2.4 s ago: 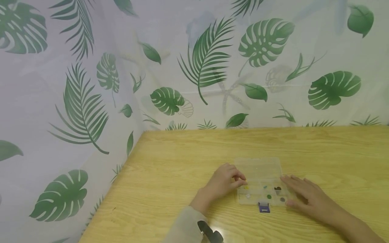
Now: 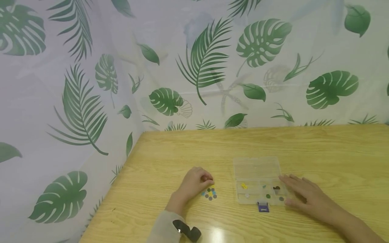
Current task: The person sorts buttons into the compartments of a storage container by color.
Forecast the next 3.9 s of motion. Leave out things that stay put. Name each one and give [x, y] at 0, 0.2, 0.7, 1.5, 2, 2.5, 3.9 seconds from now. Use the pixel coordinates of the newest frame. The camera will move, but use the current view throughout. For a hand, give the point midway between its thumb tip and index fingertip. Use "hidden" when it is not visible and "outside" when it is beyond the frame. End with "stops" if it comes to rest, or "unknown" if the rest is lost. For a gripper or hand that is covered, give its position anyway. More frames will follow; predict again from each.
black button: hidden hidden hidden hidden [214, 178] [219, 177] [274, 184]
left hand: [218, 176] [218, 177] [218, 178] [218, 177] [218, 174] [223, 174] [273, 179]

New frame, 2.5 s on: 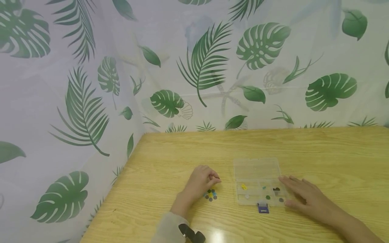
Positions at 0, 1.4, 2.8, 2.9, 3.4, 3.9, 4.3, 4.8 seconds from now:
black button: [219, 178] [273, 185] [275, 189] stops
left hand: [224, 175] [273, 180] [263, 181] [259, 180] [238, 177] [221, 174] [217, 176] [218, 181]

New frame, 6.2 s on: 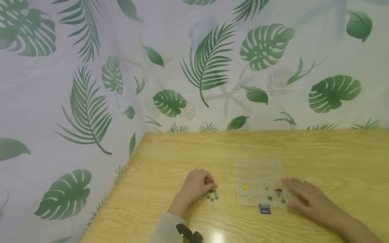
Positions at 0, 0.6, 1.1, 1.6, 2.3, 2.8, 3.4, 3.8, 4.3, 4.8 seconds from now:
yellow button: hidden [216, 186] [217, 180] [223, 179] [241, 181] [247, 183] [243, 186] stops
left hand: [220, 179] [220, 179] [221, 175] [225, 175] [242, 176] [247, 177] [247, 177] [240, 177] [228, 176] [213, 179]

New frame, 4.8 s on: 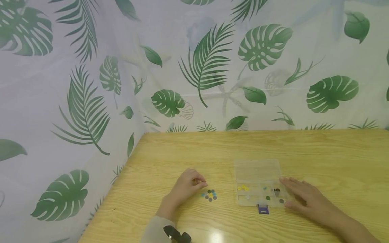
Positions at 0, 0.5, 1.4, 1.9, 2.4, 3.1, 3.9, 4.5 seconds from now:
light blue button: [202, 195] [202, 195] [204, 194] [204, 191] [203, 182] [215, 179] [236, 180] [251, 183]
left hand: [212, 179] [211, 188] [210, 189] [209, 186] [208, 177] [219, 175] [239, 176] [251, 177]

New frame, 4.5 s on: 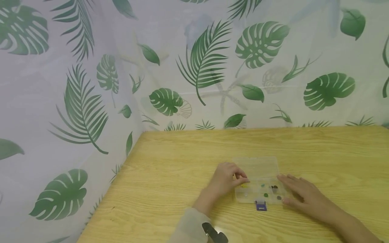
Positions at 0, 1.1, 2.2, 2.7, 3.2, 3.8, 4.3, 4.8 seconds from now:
light blue button: [249, 180] [269, 187] stops
left hand: [249, 174] [261, 173] [228, 173] [217, 174] [210, 181] [212, 186] stops

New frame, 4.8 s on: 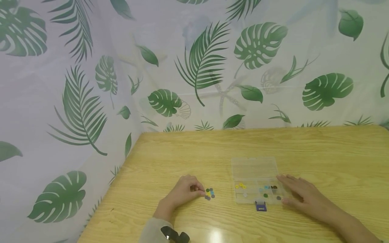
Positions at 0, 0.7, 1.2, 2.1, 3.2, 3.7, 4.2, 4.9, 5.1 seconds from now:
white button: [204, 191] [204, 189] [209, 187] [228, 187] [246, 190] [242, 196] stops
left hand: [210, 187] [209, 183] [214, 182] [230, 182] [247, 184] [241, 182] [227, 177] [216, 176] [214, 177]

